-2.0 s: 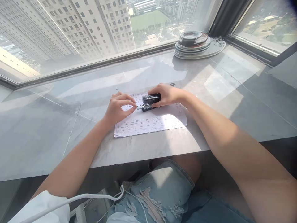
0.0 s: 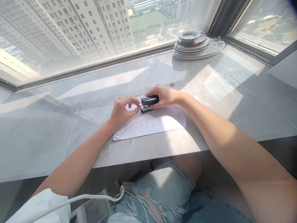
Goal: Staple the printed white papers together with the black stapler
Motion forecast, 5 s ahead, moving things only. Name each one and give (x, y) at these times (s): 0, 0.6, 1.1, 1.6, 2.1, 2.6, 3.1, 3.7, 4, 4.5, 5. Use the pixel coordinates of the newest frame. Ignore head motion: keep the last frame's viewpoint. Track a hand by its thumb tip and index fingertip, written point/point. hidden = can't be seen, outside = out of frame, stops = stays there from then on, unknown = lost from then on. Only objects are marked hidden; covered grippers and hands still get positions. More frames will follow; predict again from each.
black stapler: (149, 103) (148, 105) (147, 104) (147, 104) (140, 104) (123, 110) (160, 103) (142, 144) (146, 147) stops
left hand: (139, 107)/(139, 105) (139, 108)/(139, 105) (140, 108)/(138, 106) (139, 108)/(136, 109) (139, 108)/(136, 109) (136, 107)/(139, 103) (141, 108)/(143, 99) stops
right hand: (151, 108)/(157, 102) (148, 109)/(153, 104) (147, 109)/(154, 104) (147, 109)/(154, 104) (147, 109)/(154, 103) (145, 110)/(147, 105) (181, 94)/(182, 84) (176, 119)/(176, 111) (182, 81)/(181, 94) (177, 76)/(176, 87) (171, 92)/(171, 98)

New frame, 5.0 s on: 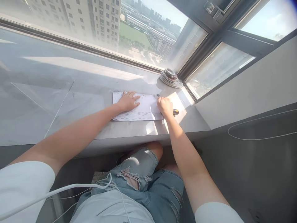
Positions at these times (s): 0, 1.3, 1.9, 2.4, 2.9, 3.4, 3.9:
black stapler: (175, 112) (147, 96) (163, 103) (162, 109) stops
printed white papers: (138, 107) (138, 107) (150, 113) (152, 115) stops
small staple strips: (158, 95) (158, 95) (158, 95) hidden hidden (105, 86) (106, 86)
left hand: (140, 103)/(140, 97) (130, 87)/(133, 86) (127, 86)/(130, 88) (125, 88)/(128, 89) (79, 69)/(81, 68) (40, 67)/(43, 69) unknown
right hand: (161, 99)/(158, 103) (145, 97)/(147, 99) (162, 104)/(163, 105) (158, 100)/(154, 97) (127, 92)/(127, 86) (102, 90)/(108, 83) (139, 97)/(140, 91)

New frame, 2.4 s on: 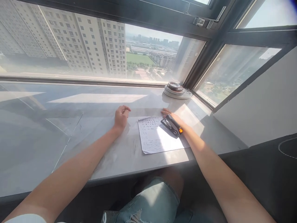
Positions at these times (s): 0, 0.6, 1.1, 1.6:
left hand: (128, 111)/(130, 112) (86, 104)/(87, 103) (57, 109)/(59, 110) unknown
right hand: (165, 116)/(160, 113) (131, 114)/(131, 108) (107, 118)/(113, 109) (143, 117)/(144, 110)

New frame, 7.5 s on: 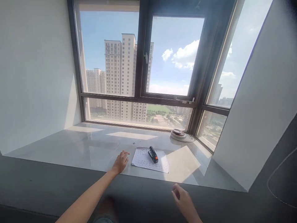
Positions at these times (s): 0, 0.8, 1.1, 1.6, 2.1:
left hand: (127, 159)/(130, 157) (138, 165)/(141, 161) stops
right hand: (168, 181)/(168, 182) (158, 160)/(155, 155) (161, 160)/(158, 158) (161, 161)/(158, 155) (160, 161)/(158, 155)

